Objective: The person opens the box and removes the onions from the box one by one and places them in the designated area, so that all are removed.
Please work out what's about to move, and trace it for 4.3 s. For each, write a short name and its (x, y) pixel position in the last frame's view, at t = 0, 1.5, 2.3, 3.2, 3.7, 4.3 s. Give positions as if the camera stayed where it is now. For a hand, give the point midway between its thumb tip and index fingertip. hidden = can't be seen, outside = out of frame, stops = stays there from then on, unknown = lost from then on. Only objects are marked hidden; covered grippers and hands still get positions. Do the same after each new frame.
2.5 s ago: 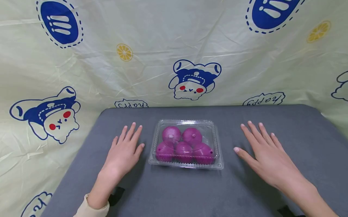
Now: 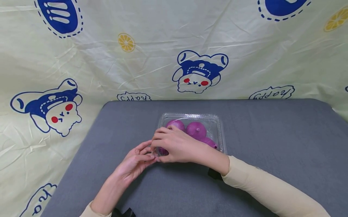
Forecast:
left hand: (160, 147) (160, 147) (165, 147) (166, 143) stops
right hand: (161, 155) (160, 153) (159, 149) (201, 146) (209, 145) (212, 144)

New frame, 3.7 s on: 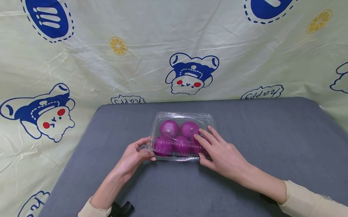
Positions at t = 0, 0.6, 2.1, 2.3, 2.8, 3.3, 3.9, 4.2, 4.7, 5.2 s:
clear plastic clamshell box lid: (182, 134) (182, 130) (181, 91) (180, 94) (181, 97) stops
right hand: (203, 145) (206, 144) (212, 85) (211, 93) (211, 100) (214, 105) (210, 129) (205, 142) (201, 145) (199, 145)

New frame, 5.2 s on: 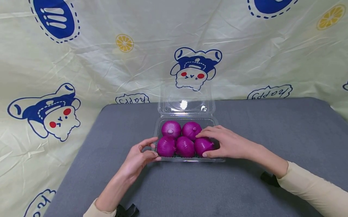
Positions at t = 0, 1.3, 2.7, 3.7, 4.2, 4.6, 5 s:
purple onion: (204, 146) (227, 133) (239, 127) stops
right hand: (205, 146) (229, 132) (239, 124) (240, 121) (225, 125) (209, 132) (200, 131)

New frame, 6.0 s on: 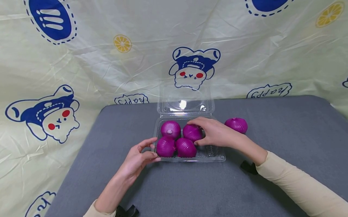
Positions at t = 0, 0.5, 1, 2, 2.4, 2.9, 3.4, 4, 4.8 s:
purple onion: (192, 133) (193, 130) (194, 128) (219, 124) (232, 122) (250, 119) (263, 122) (264, 126) (259, 127)
right hand: (196, 133) (198, 131) (199, 129) (223, 125) (235, 124) (253, 120) (264, 124) (265, 126) (261, 125)

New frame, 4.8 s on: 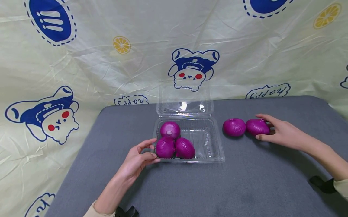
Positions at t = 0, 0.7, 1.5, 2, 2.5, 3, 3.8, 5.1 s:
purple onion: (185, 148) (185, 148) (185, 148) (185, 148) (185, 148) (184, 148) (184, 147) (202, 137)
right hand: (260, 126) (262, 122) (227, 135) (212, 143) (197, 146) (190, 146) (186, 146) (205, 140)

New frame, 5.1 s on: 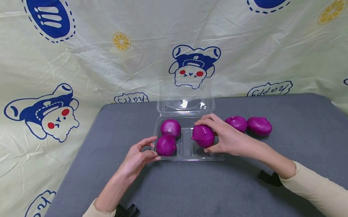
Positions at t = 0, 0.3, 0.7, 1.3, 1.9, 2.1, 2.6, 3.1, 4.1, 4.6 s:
purple onion: (203, 136) (212, 134) (223, 134) (245, 127) (270, 120) (277, 120) (289, 119) (294, 118) (284, 126) (283, 127)
right hand: (206, 138) (214, 137) (225, 137) (248, 130) (271, 124) (277, 123) (292, 120) (295, 119) (292, 126) (291, 126)

